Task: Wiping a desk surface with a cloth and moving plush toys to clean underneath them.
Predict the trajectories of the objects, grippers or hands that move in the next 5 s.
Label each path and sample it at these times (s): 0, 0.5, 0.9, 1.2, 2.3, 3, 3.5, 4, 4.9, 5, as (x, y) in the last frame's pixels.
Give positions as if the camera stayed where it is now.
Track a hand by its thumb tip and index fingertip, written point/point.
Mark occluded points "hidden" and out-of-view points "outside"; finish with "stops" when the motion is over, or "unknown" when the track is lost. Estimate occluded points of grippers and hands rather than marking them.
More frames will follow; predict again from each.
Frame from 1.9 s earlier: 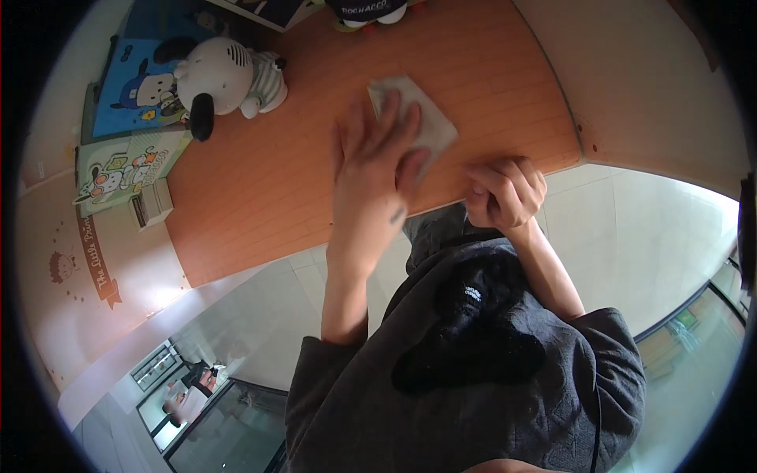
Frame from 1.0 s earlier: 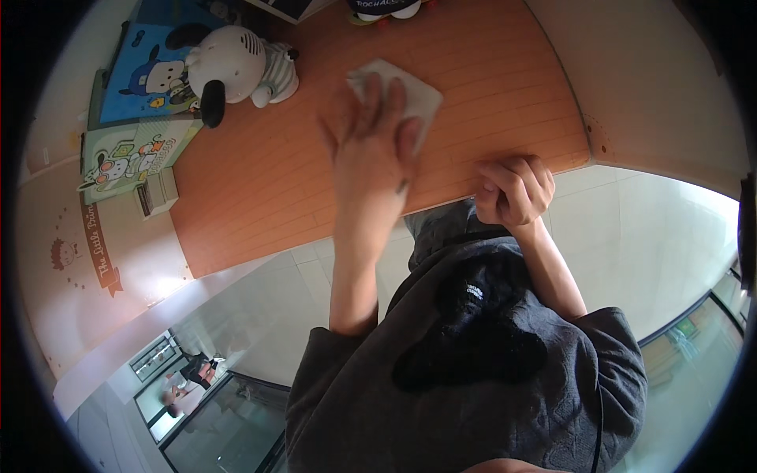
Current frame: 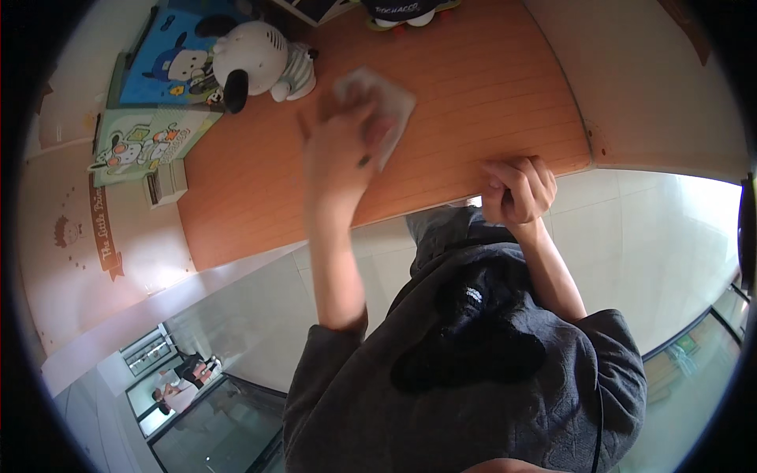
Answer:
light gray cleaning cloth: (375, 115) (424, 159) (389, 131) (458, 124) (391, 159) (431, 93) (481, 119) (442, 111) (458, 129) (381, 118)
left hand: (382, 132)/(382, 109) (430, 185)/(432, 157) (399, 137)/(397, 123) (463, 145)/(469, 126) (402, 173)/(390, 155) (443, 103)/(434, 93) (504, 149)/(493, 126) (465, 132)/(458, 117) (434, 146)/(427, 121) (399, 147)/(392, 123)

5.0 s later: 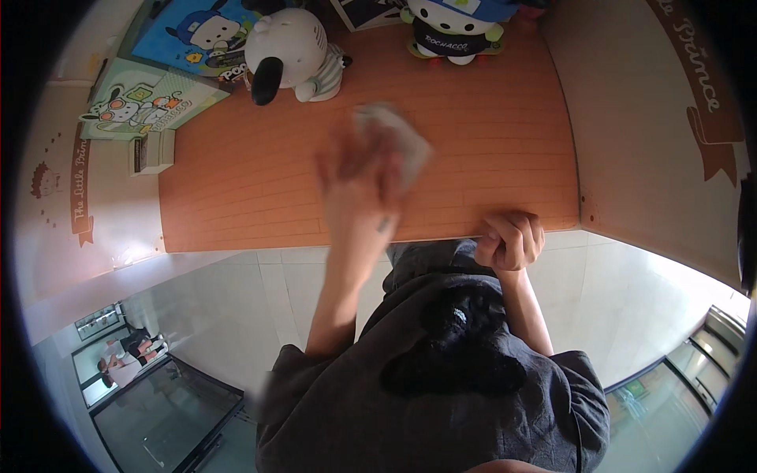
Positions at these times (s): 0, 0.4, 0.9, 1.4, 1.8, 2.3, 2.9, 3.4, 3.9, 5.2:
light gray cleaning cloth: (393, 143) (431, 148) (389, 132) (395, 142) (399, 144) (396, 134) (399, 130) (405, 132) (407, 135) (418, 126)
left hand: (404, 176)/(401, 150) (430, 181)/(429, 150) (431, 164)/(419, 133) (431, 174)/(428, 146) (428, 172)/(431, 146) (428, 159)/(421, 143) (427, 158)/(420, 146) (434, 164)/(429, 151) (437, 165)/(426, 154) (445, 157)/(444, 145)

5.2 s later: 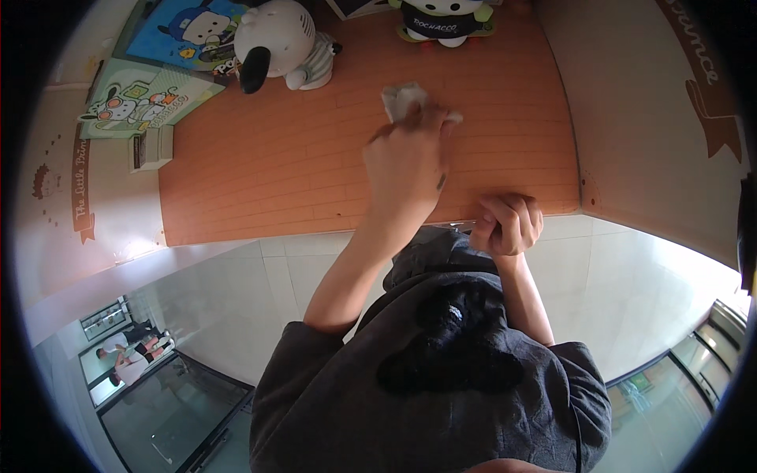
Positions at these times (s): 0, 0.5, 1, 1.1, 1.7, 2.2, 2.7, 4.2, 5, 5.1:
light gray cleaning cloth: (414, 110) (418, 105) (422, 111) (421, 95) (430, 92) (427, 99) (422, 97) (401, 148) (404, 143) (407, 144)
left hand: (442, 140)/(440, 128) (451, 142)/(450, 121) (449, 145)/(452, 125) (452, 122)/(455, 101) (456, 135)/(461, 101) (448, 139)/(454, 113) (444, 137)/(445, 111) (430, 166)/(425, 157) (442, 161)/(432, 158) (438, 166)/(430, 165)

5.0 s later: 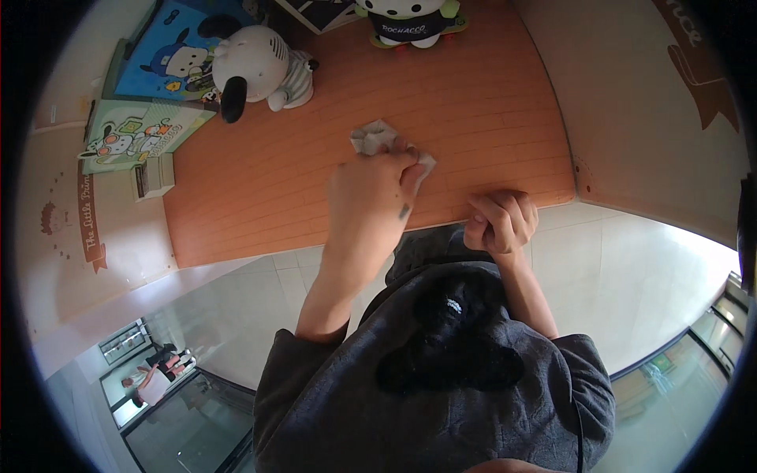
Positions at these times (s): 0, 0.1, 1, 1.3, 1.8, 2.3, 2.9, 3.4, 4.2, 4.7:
light gray cleaning cloth: (388, 150) (391, 151) (421, 133) (429, 150) (433, 147) (437, 100) (447, 124) (422, 145) (403, 105) (413, 81)
left hand: (427, 164)/(418, 162) (424, 169)/(417, 168) (449, 164)/(436, 160) (450, 152)/(441, 149) (449, 172)/(443, 168) (457, 129)/(443, 131) (461, 158)/(460, 155) (406, 103)/(416, 105) (380, 50)/(392, 58) (388, 42)/(396, 53)

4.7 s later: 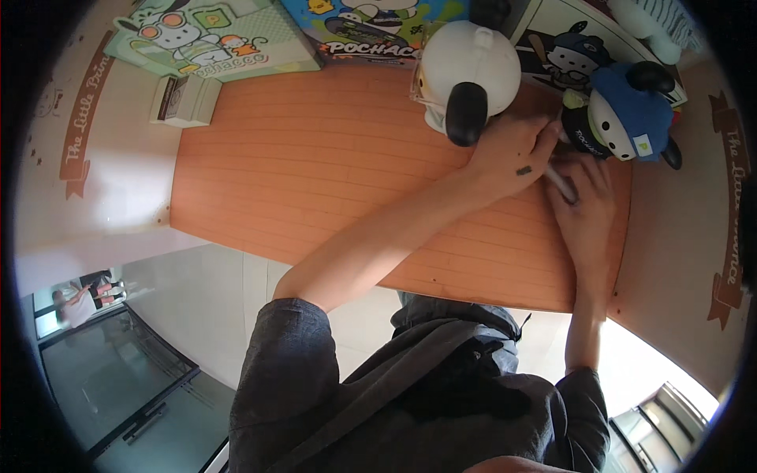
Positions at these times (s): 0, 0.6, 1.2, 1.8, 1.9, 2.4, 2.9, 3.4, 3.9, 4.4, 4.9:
light gray cleaning cloth: (561, 183) (545, 184) (547, 183) (559, 179) (553, 183) (541, 196) (556, 180) (509, 219) (523, 210) (558, 184) (591, 170)
left hand: (555, 132)/(546, 139) (549, 130)/(538, 144) (537, 111)/(541, 137) (541, 116)/(538, 147) (546, 128)/(531, 157) (545, 128)/(527, 157) (546, 137)/(528, 152) (540, 136)/(530, 150) (542, 140)/(542, 138) (541, 145)/(544, 136) (543, 150)/(549, 140)
right hand: (550, 185)/(550, 168) (541, 204)/(537, 173) (536, 195)/(546, 166) (554, 184)/(562, 161) (551, 183)/(559, 160) (537, 202)/(543, 172) (549, 187)/(558, 167) (506, 230)/(512, 209) (520, 221)/(522, 203) (548, 185)/(553, 169) (585, 152)/(593, 165)

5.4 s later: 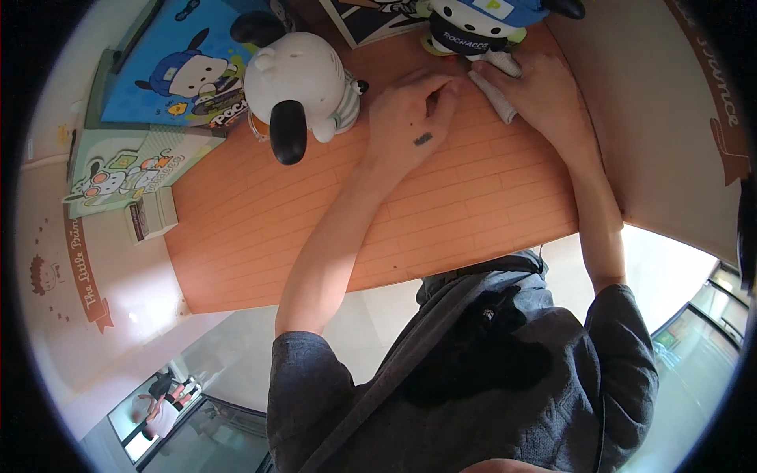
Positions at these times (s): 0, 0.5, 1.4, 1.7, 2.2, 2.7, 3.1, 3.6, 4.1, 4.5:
light gray cleaning cloth: (497, 80) (478, 114) (465, 124) (445, 152) (467, 128) (471, 121) (457, 150) (464, 143) (474, 120) (466, 133)
left hand: (453, 88)/(456, 81) (438, 87)/(444, 83) (432, 85)/(440, 84) (439, 83)/(446, 78) (439, 88)/(443, 86) (438, 84)/(444, 82) stops
right hand: (478, 70)/(500, 73) (463, 120)/(470, 103) (457, 133)/(462, 110) (441, 149)/(447, 126) (452, 140)/(464, 120) (459, 129)/(470, 109) (452, 145)/(462, 123) (460, 143)/(466, 123) (463, 141)/(464, 119) (455, 143)/(460, 122)

